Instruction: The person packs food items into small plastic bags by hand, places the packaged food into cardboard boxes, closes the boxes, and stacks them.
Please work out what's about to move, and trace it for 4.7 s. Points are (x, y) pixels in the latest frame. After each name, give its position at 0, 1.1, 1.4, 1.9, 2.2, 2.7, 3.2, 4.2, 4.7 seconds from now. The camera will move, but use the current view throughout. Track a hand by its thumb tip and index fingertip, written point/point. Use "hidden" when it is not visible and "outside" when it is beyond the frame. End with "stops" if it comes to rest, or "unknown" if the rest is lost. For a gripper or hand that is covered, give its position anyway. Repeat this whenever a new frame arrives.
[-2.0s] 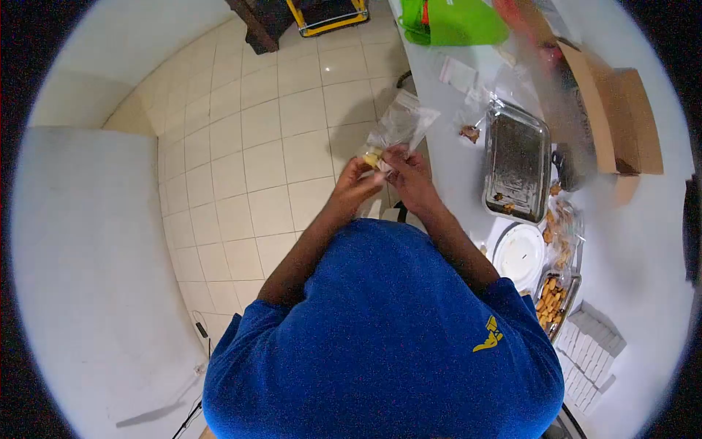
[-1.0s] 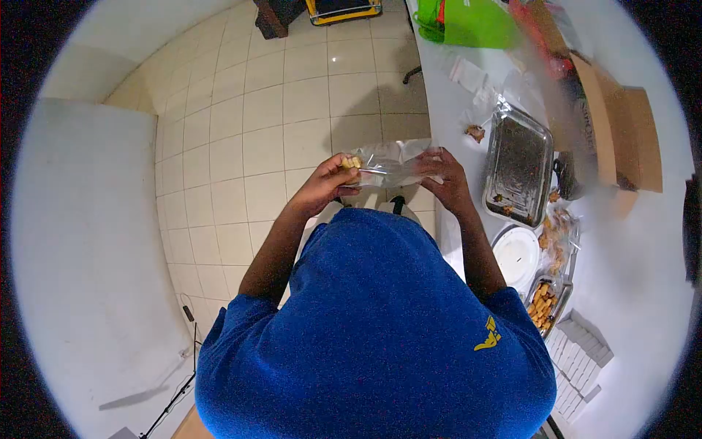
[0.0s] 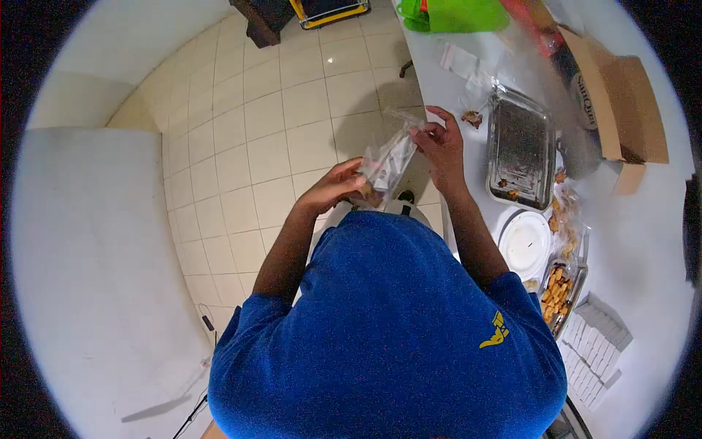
small clear bag with yellow food: (386, 165) (370, 145) (371, 148) (381, 161) (381, 167) (381, 180) (384, 259) (434, 378) (472, 376)
left hand: (363, 181)/(374, 167) (380, 164)/(385, 161) (383, 164)/(390, 162) (383, 173)/(389, 158) (377, 175)/(382, 167) (362, 180)/(369, 182) (383, 266)/(385, 248) (434, 387)/(445, 373) (472, 380)/(472, 371)
right hand: (413, 132)/(426, 110) (385, 187)/(381, 167) (386, 183)/(386, 170) (390, 169)/(398, 156) (390, 172)/(389, 161) (390, 190)/(385, 184) (389, 269)/(388, 253) (438, 380)/(433, 372) (468, 379)/(477, 373)

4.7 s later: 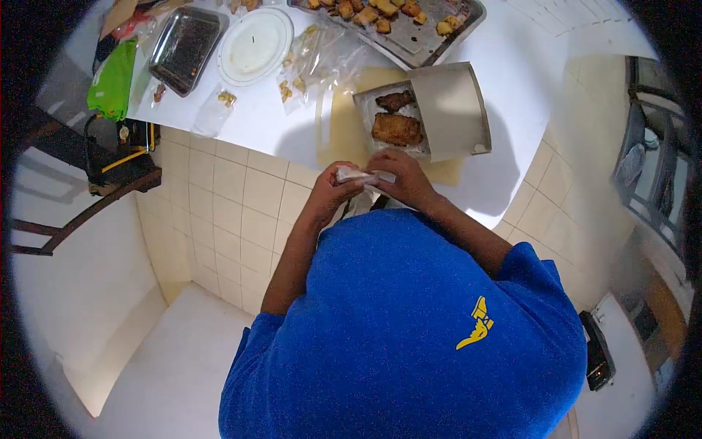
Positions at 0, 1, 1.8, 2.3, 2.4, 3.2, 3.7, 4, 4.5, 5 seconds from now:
small clear bag with yellow food: (362, 177) (378, 112) (354, 108) hidden hidden hidden hidden hidden hidden hidden
small clear bag with brown food: (159, 91) (159, 91) (159, 91) (159, 91) (159, 91) (162, 127) (214, 154) (218, 158) (238, 149) (278, 144)
left hand: (361, 182)/(357, 171) (251, 151)/(251, 135) (220, 114)/(205, 105) (208, 109)/(202, 108) (182, 98)/(178, 99) (161, 123)/(168, 124) (204, 147)/(215, 139) (215, 141)/(219, 136) (253, 151)/(262, 127) (260, 144)/(258, 125)
right hand: (371, 184)/(368, 165) (377, 114)/(386, 110) (346, 107)/(352, 95) (273, 147)/(269, 138) (278, 154)/(275, 146) (228, 149)/(229, 136) (227, 141)/(228, 131) (238, 155)/(229, 161) (256, 152)/(246, 128) (293, 134)/(288, 123)

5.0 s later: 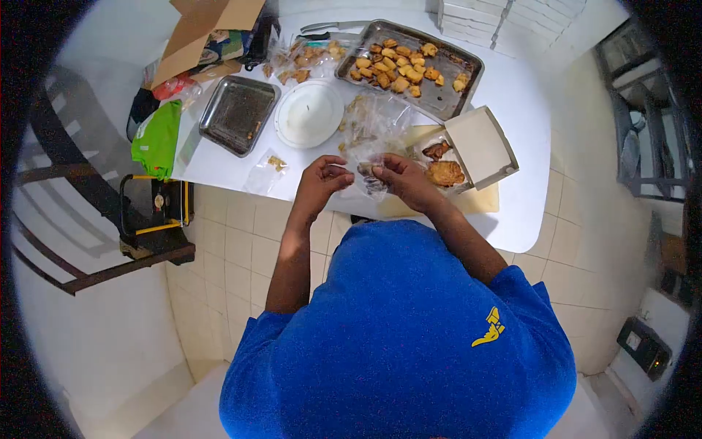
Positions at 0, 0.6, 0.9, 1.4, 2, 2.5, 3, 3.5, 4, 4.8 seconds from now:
small clear bag with brown food: (370, 175) (347, 164) (355, 172) (343, 159) (347, 177) (363, 217) (359, 227) (363, 224) (365, 223) (387, 210)
left hand: (351, 177)/(346, 164) (353, 173)/(304, 157) (336, 169)/(341, 167) (330, 166)/(315, 151) (333, 179)/(332, 173) (345, 217)/(351, 215) (333, 222)/(339, 227) (344, 215)/(337, 210) (348, 230)/(355, 218) (384, 207)/(386, 204)
right hand: (376, 170)/(368, 164) (367, 154)/(365, 140) (371, 150)/(362, 146) (358, 141)/(350, 141) (361, 170)/(360, 157) (376, 224)/(371, 216) (375, 219)/(378, 223) (379, 215)/(375, 195) (379, 216)/(378, 218) (396, 215)/(399, 217)

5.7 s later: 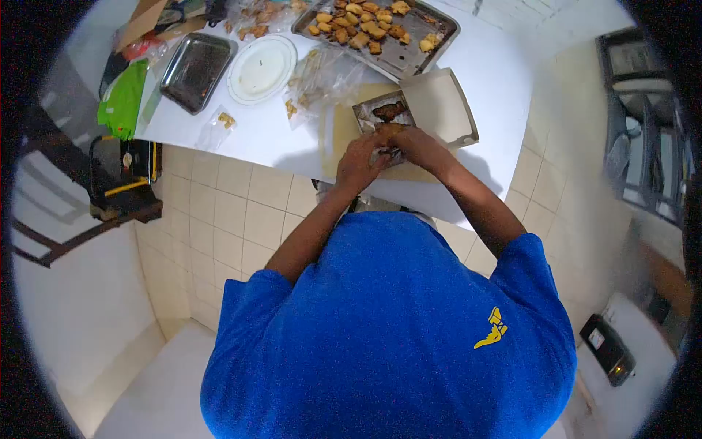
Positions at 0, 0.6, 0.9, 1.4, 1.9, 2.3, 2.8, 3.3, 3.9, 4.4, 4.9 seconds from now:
small clear bag with brown food: (385, 155) (402, 150) (400, 151) (411, 155) hidden hidden hidden hidden hidden hidden hidden
white cardboard food box: (404, 121) (404, 121) (407, 123) (406, 126) (396, 138) (394, 137) (394, 134) outside hidden hidden hidden
left hand: (378, 153)/(374, 136) (395, 154)/(397, 143) (401, 139)/(406, 120) (381, 92)/(391, 78) (350, 112)/(377, 110) (354, 156)/(376, 137) (366, 155)/(361, 116) outside unknown
right hand: (387, 145)/(380, 140) (413, 149)/(413, 138) (443, 141)/(478, 144) (450, 144)/(460, 129) (428, 167)/(426, 148) (384, 183)/(401, 154) (397, 176)/(414, 153) outside unknown

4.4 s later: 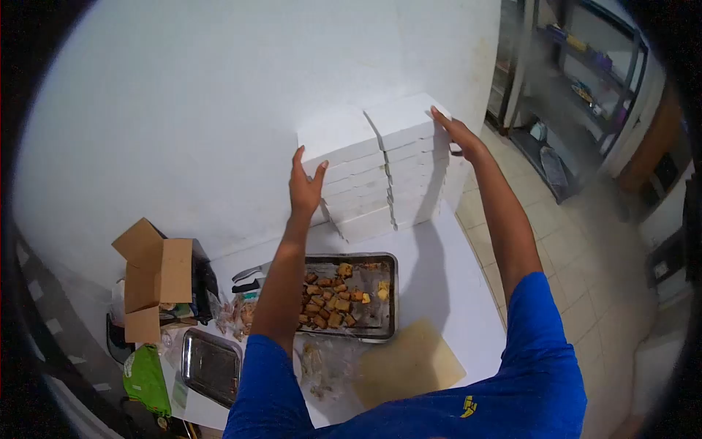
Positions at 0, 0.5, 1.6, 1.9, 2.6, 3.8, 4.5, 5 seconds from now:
white cardboard food box: (406, 119) (437, 106) (408, 371) (403, 366) (379, 409) (376, 402) (379, 397) (384, 387)
white cardboard food box: (411, 145) (439, 143) (395, 438) outside outside outside (423, 369) (441, 347)
left hand: (324, 163)/(301, 149) (318, 180)/(279, 161) (384, 398)/(372, 379) (386, 406)/(373, 389) (370, 429)/(371, 408) (369, 416)/(360, 410) (382, 423)/(374, 427) (388, 422)/(386, 426)
right hand: (432, 111)/(440, 121) (476, 114)/(470, 117) (417, 391)/(445, 366) (414, 393)/(411, 351) (382, 429)/(393, 390) (402, 404)/(403, 392) (444, 374)/(444, 338) (435, 362)/(443, 329)

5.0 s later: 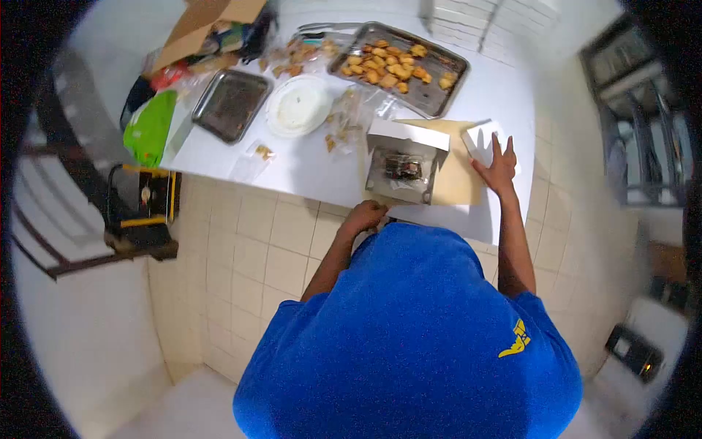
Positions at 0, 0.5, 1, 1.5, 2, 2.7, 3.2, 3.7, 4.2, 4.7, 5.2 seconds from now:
white cardboard food box: (405, 165) (409, 161) (409, 163) (405, 164) (407, 160) (402, 152) (389, 156) stops
small clear bag with yellow food: (333, 143) (333, 143) (333, 143) (333, 143) (333, 143) (333, 143) (329, 140) (310, 171) (302, 171) (307, 176) (302, 162)
left hand: (387, 208)/(379, 217) (376, 177)/(372, 164) (376, 190)/(385, 180) (376, 182)/(377, 180) (375, 188)/(374, 183) (372, 177)/(369, 173) (322, 148)/(322, 142) (295, 160)/(306, 163) (295, 168)/(300, 163) (291, 166)/(297, 167) (288, 158)/(289, 155)
right hand: (469, 163)/(494, 134) (430, 194)/(431, 183) (397, 195)/(410, 190) (429, 193)/(429, 188) (403, 186)/(404, 174) (392, 179)/(396, 172) (381, 209)/(395, 217) (318, 152)/(344, 140) (314, 165)/(312, 133) (325, 161)/(329, 157) (322, 157)/(320, 155)

